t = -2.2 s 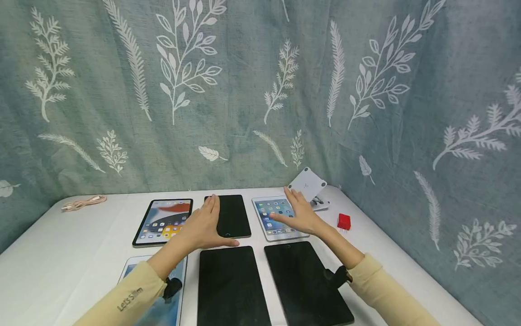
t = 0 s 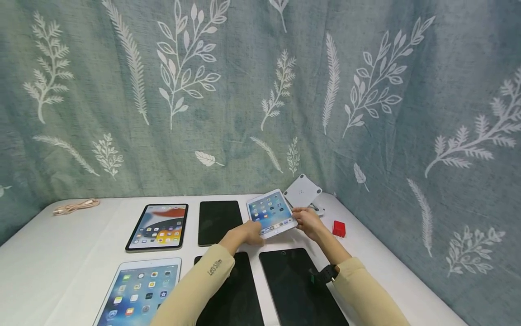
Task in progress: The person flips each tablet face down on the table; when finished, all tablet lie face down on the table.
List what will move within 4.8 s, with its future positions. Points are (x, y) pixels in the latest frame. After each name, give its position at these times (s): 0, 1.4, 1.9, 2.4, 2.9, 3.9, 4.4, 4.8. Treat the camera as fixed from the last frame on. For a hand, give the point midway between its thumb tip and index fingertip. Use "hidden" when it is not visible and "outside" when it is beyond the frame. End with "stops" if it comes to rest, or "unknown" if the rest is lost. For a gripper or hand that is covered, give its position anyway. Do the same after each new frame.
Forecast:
gold tablet with white bezel: (271, 214) (258, 216) (260, 217) (267, 224) stops
left hand: (267, 238) (262, 211) (262, 227) (272, 232) (266, 241) (213, 240) stops
right hand: (296, 210) (267, 222) (274, 235) (285, 240) (293, 240) (245, 229) (245, 235) (248, 223)

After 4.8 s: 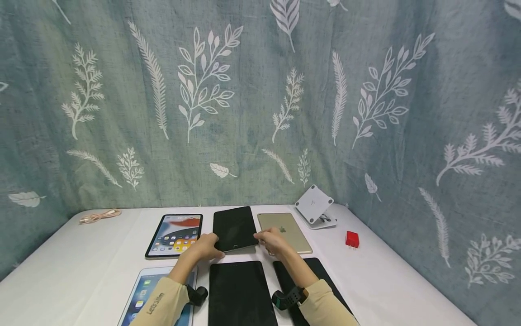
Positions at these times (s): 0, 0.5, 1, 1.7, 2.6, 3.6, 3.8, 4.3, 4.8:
space gray tablet with dark screen: (235, 228) (234, 221) (236, 219) (226, 220) (223, 223) (233, 234) stops
left hand: (228, 245) (231, 247) (240, 251) (235, 228) (227, 233) (224, 248) (222, 243) (181, 239) (170, 249)
right hand: (260, 232) (259, 221) (252, 214) (236, 233) (239, 243) (249, 250) (249, 246) (216, 240) (198, 251)

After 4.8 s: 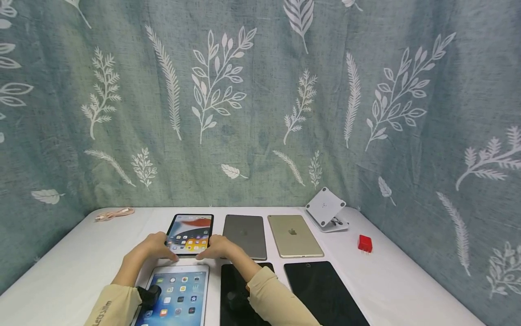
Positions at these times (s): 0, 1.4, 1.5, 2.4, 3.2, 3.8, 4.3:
gray-green tablet with thin black bezel: (189, 235) (189, 221) (187, 222) (182, 221) (184, 220) (185, 217) (182, 222)
left hand: (182, 248) (204, 246) (204, 243) (186, 225) (187, 224) (186, 220) (179, 232)
right hand: (210, 252) (201, 215) (198, 219) (194, 240) (196, 243) (190, 232) (193, 243)

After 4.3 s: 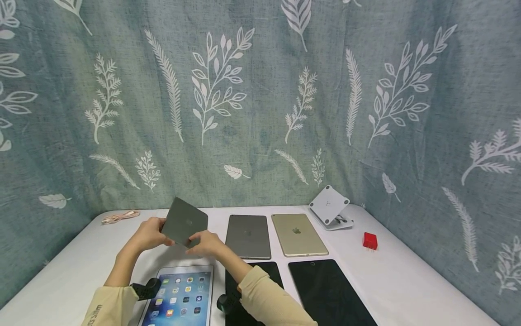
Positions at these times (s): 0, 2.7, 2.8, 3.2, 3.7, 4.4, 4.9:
gray-green tablet with thin black bezel: (186, 223) (193, 234) stops
gold tablet with white bezel: (177, 302) (176, 299) (178, 297) (185, 290) (182, 283) (167, 291) (160, 295)
left hand: (183, 233) (177, 284) unknown
right hand: (197, 243) (216, 260) (215, 257) (210, 244) (196, 245) (185, 269) (187, 277)

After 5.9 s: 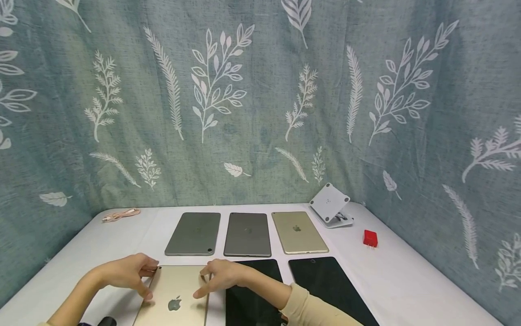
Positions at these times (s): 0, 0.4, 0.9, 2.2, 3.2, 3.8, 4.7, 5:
space gray tablet with dark screen: (255, 298) (255, 298) (255, 298) (256, 297) (257, 295) (255, 287) (250, 279) (243, 280)
left hand: (165, 275) (171, 273) (196, 261) (235, 287) (234, 288) (241, 283) (255, 255) (248, 243)
right hand: (206, 281) (204, 280) (222, 254) (280, 266) (278, 254) (275, 238) (257, 236) (250, 241)

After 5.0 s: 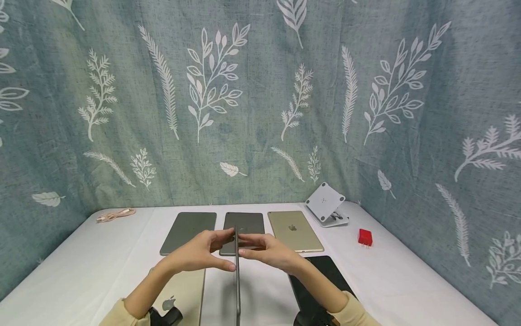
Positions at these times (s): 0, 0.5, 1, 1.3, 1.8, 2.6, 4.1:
space gray tablet with dark screen: (238, 279) (226, 281) (218, 286) (216, 286) (229, 291) (246, 295) (251, 296)
left hand: (243, 243) (229, 241) (216, 249) (213, 251) (217, 263) (227, 284) (292, 271)
right hand: (245, 240) (237, 260) (237, 274) (238, 274) (251, 277) (268, 278) (327, 257)

